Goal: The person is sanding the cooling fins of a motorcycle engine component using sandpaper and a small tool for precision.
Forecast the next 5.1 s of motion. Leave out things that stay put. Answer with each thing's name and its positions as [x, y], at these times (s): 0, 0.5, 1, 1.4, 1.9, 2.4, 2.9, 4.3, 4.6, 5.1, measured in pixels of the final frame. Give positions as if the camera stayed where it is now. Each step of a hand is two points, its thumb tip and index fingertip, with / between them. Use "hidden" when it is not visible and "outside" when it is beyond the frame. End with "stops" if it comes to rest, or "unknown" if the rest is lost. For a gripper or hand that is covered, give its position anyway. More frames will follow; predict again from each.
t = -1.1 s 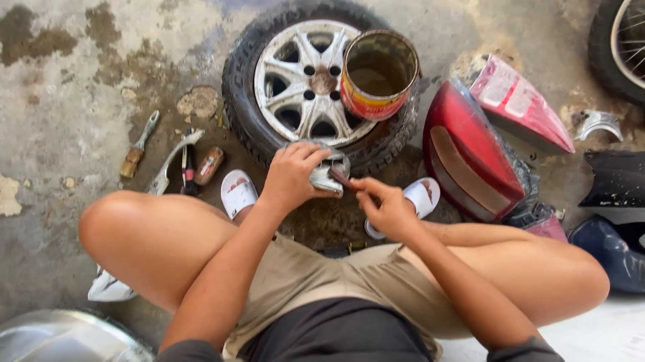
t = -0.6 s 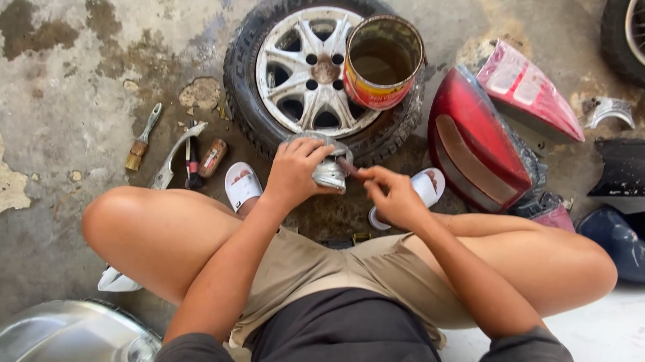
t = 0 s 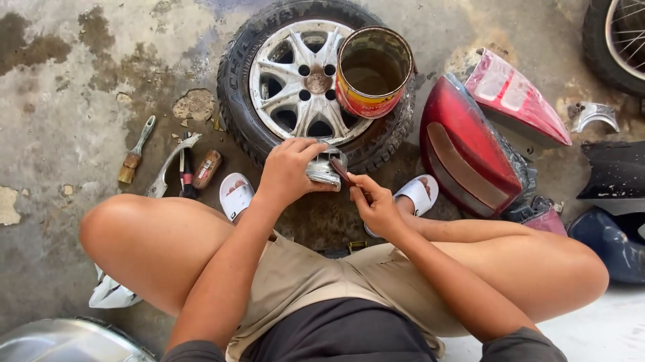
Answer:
silver finned engine component: [324, 168] [324, 169] [321, 170] [324, 173] [324, 166] [321, 159] [338, 162] [334, 156] stops
small brown sandpaper tool: [342, 172] [331, 167] [337, 166] [343, 173] [352, 177] [354, 161] [357, 164] [354, 157] [349, 156] [349, 152]
left hand: [338, 188]/[325, 145] [338, 191]/[328, 146] [333, 195]/[328, 150] [336, 199]/[331, 154] [352, 194]/[345, 154] [356, 186]/[345, 156] [358, 183]/[339, 149] [351, 173]/[335, 134] [351, 173]/[332, 141] [350, 176]/[331, 145]
right hand: [354, 189]/[346, 177] [354, 174]/[338, 169] [362, 174]/[345, 167] [368, 191]/[353, 178] [373, 196]/[362, 182] [359, 186]/[365, 173] [367, 175]/[366, 171] [338, 160]/[339, 151] stops

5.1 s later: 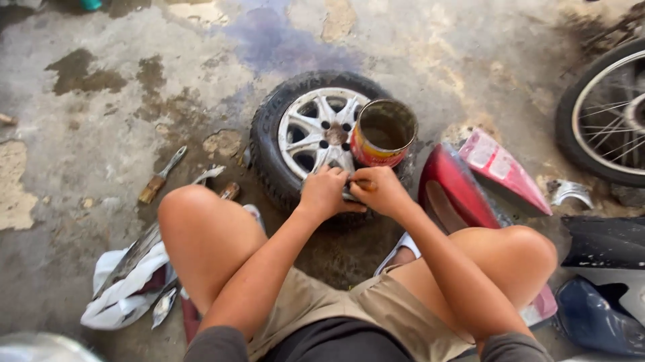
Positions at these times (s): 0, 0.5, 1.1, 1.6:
small brown sandpaper tool: [363, 183] [367, 184] [381, 184] [371, 190]
right hand: [352, 189]/[351, 183] [357, 189]/[352, 183] [371, 189]/[365, 185] [362, 187]/[359, 190]

